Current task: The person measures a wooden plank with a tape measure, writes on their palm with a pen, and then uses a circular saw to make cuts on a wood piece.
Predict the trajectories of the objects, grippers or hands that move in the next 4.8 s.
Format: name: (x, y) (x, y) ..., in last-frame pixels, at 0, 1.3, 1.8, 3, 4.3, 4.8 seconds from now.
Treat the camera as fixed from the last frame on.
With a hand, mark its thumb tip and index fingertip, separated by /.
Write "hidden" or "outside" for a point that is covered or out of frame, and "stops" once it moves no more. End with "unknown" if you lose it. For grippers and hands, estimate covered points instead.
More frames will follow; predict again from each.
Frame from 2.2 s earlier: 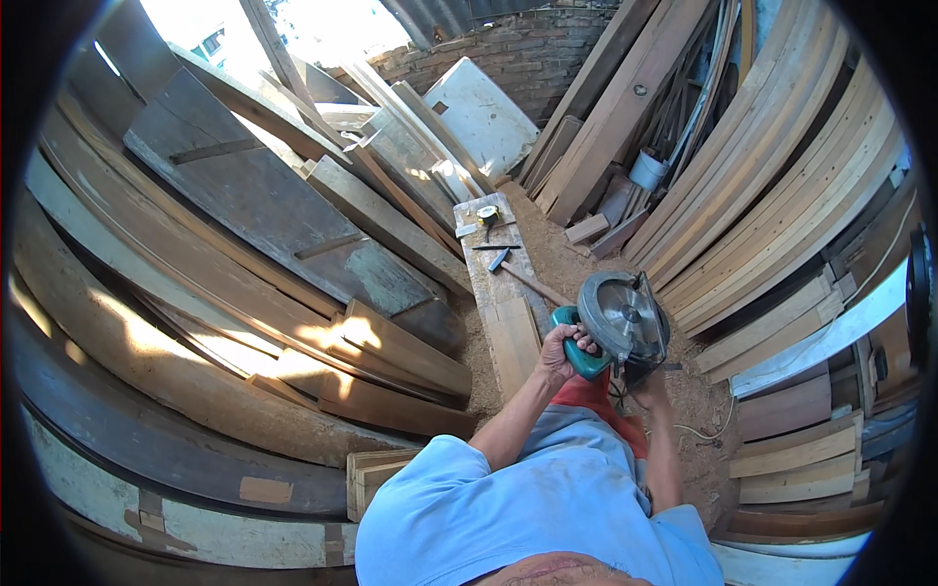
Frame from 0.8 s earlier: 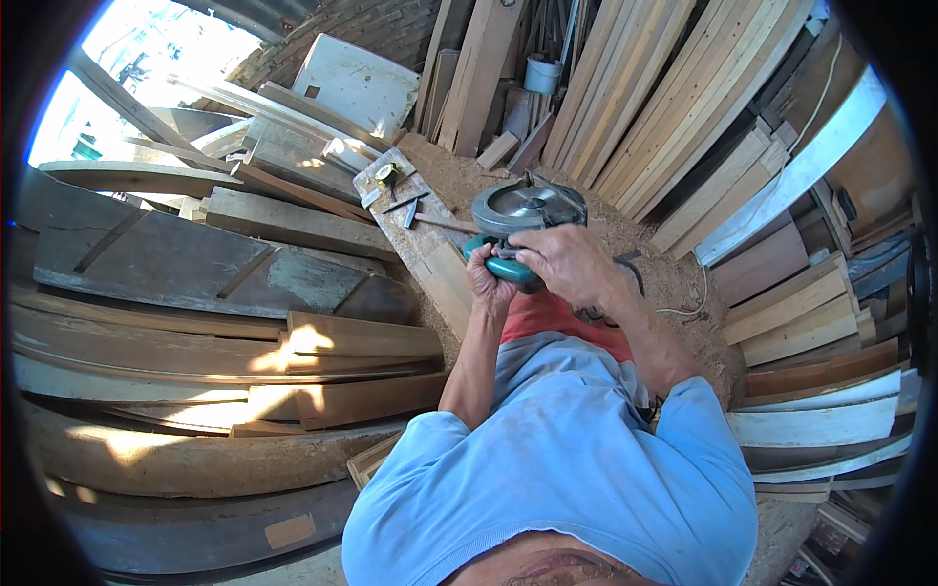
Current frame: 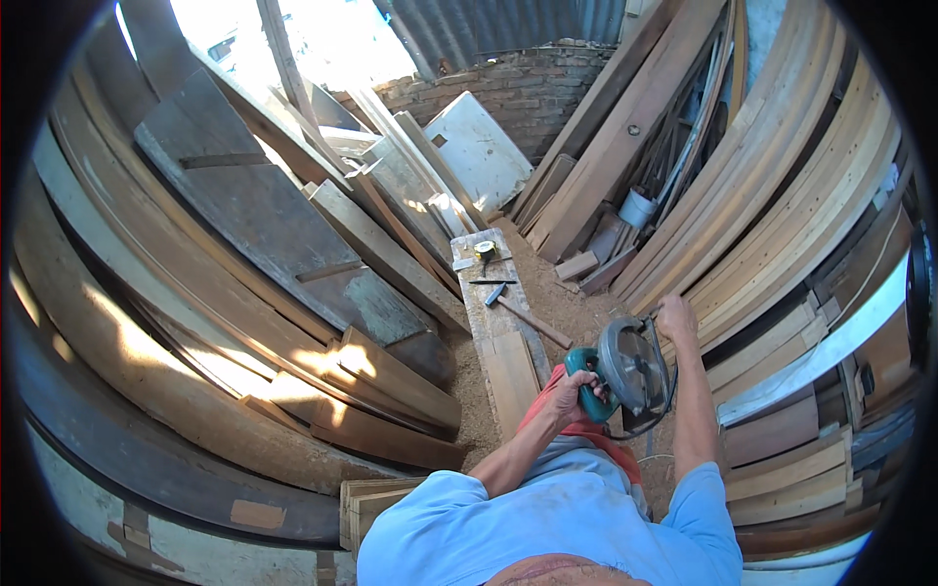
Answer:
green and silver circular saw: (623, 374) (593, 341) (591, 350) (588, 375) (585, 409) (588, 410)
left hand: (592, 377)/(592, 381) (549, 355)/(548, 359) (549, 359)/(547, 361) (537, 380)/(552, 369) (531, 399)/(548, 393) (532, 400)/(552, 394)
right hand: (664, 313)/(662, 309) (672, 463)/(678, 456) (663, 384)/(665, 368) (669, 337)/(663, 341) (665, 391)/(657, 395) (669, 391)/(665, 392)

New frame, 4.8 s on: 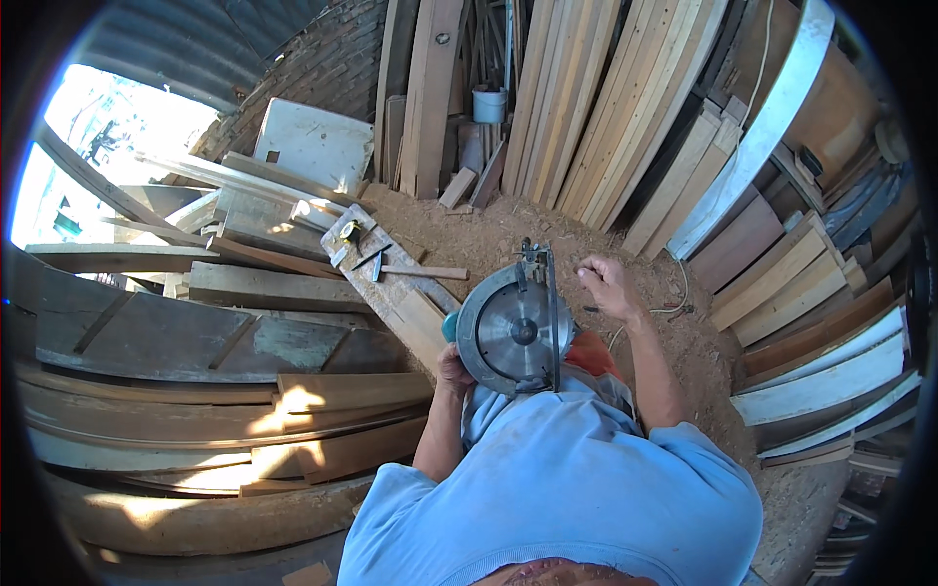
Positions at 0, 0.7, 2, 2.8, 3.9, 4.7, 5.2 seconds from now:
green and silver circular saw: (516, 328) (497, 333) (530, 331) (542, 292) (547, 282) (621, 352) (605, 354)
left hand: (456, 349)/(473, 333) (445, 352)/(465, 333) (474, 347)/(489, 334) (503, 302)/(507, 299) (524, 276)/(520, 279) (606, 347)/(604, 347) (594, 351)/(593, 352)
right hand: (581, 274)/(580, 275) (585, 353)/(583, 351) (593, 346)/(584, 344) (596, 371)/(597, 370) (663, 361)/(661, 367) (673, 340)/(674, 346) (678, 345)/(677, 347)

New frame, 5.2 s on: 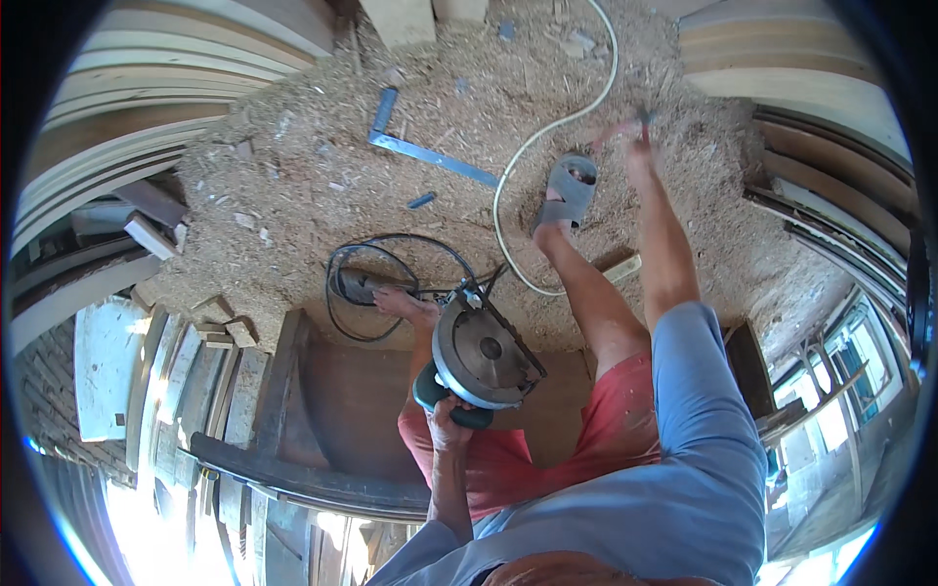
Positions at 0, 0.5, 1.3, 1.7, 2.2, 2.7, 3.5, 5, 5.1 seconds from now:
green and silver circular saw: (479, 356) (414, 426) (321, 525) (354, 566) (319, 580) (311, 550) (307, 540) (312, 554) (313, 555)
red-handled pliers: (629, 129) (629, 275) outside outside outside outside outside outside outside
left hand: (454, 401)/(454, 397) (386, 467)/(392, 465) (318, 525)/(319, 522) (353, 565)/(353, 563) (339, 579)/(342, 579) (333, 543)/(336, 543) (332, 535)/(333, 536) (335, 549)/(336, 549) (335, 550)/(337, 550)
right hand: (630, 135)/(628, 136) (614, 273)/(618, 261) outside (386, 573)/(366, 573) outside outside outside outside outside

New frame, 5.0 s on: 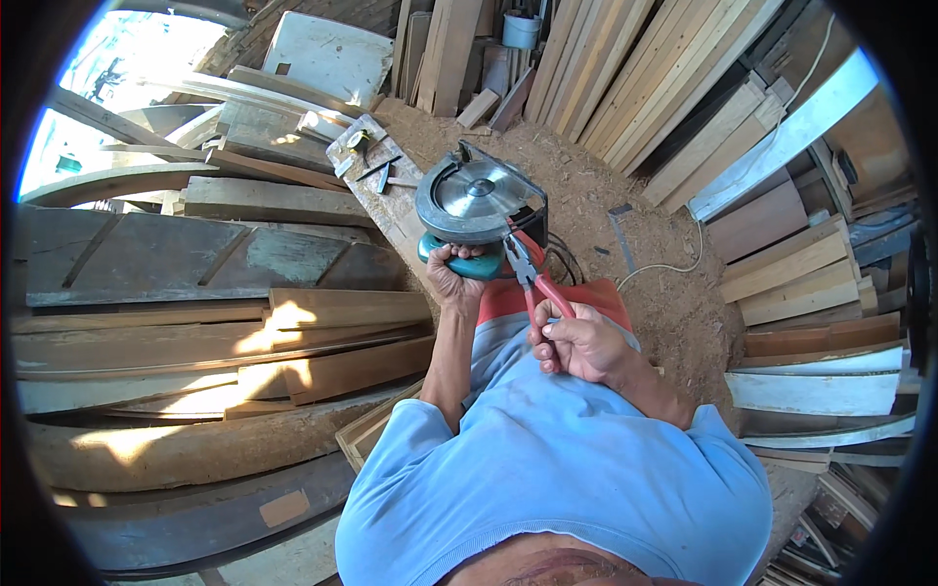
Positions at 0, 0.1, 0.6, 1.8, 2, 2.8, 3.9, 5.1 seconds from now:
red-handled pliers: (535, 283) (537, 282) (536, 282) (544, 285) (542, 284) (563, 294) (563, 297) (544, 290)
left hand: (446, 248)/(446, 250) (447, 247)/(447, 250) (450, 245)/(450, 248) (450, 246)/(450, 249) (448, 246)/(449, 249) (445, 257)/(444, 253) (441, 271)/(448, 248) (449, 247)/(448, 248)
right hand: (545, 333)/(542, 324) (547, 330)/(538, 319) (564, 326)/(546, 313) (575, 311)/(538, 307) (573, 313)/(537, 307) (592, 333)/(580, 330) (596, 339)/(588, 337) (566, 327)/(557, 330)

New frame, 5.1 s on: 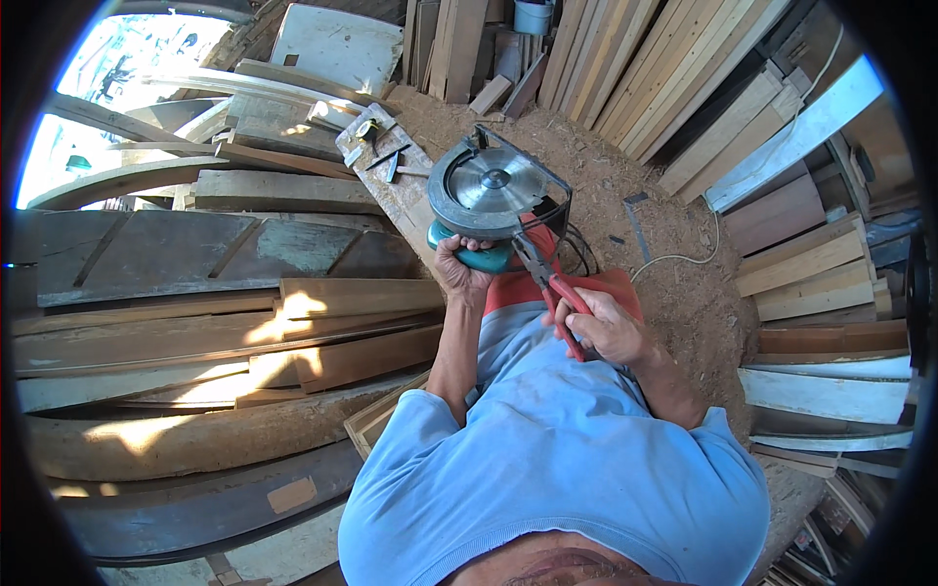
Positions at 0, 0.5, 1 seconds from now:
red-handled pliers: (550, 284) (561, 279) (568, 279)
right hand: (571, 323)/(563, 326) (585, 314)/(561, 308) (586, 315)/(569, 305)

